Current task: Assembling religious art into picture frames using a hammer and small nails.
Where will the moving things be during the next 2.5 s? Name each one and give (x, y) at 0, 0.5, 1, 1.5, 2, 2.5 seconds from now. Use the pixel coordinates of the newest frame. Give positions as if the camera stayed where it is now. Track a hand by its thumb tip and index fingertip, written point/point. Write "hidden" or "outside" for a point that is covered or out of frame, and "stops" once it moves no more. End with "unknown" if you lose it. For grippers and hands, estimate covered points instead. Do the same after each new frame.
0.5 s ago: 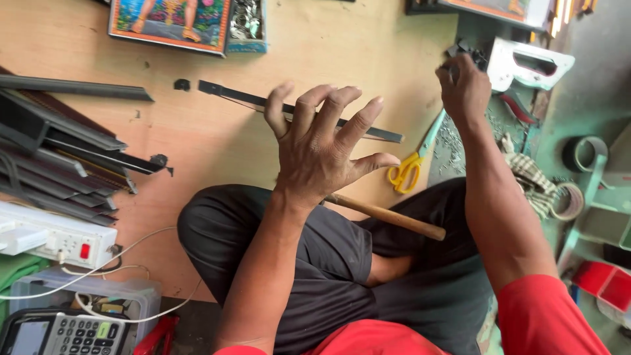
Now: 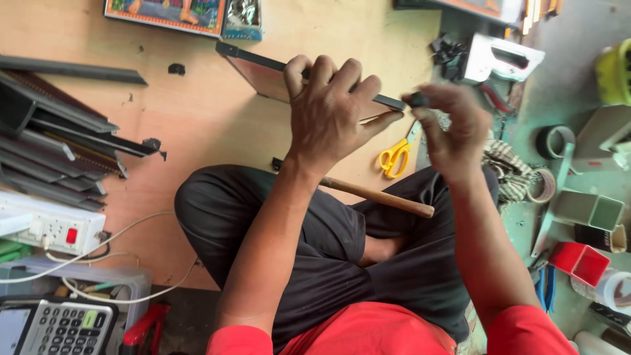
small black plastic corner piece: (416, 100) (396, 103) (398, 107) stops
small nail: hidden hidden hidden hidden (434, 112) (402, 104)
left hand: (404, 114)/(371, 89) (405, 121)/(373, 92) (407, 118)/(392, 84) (402, 119)/(390, 102) (421, 130)/(380, 100) (409, 119)/(391, 93)
right hand: (418, 105)/(431, 90) (404, 114)/(395, 88) (432, 130)/(443, 111) (456, 111)/(456, 109) (460, 93)/(457, 95) (404, 102)/(411, 104)

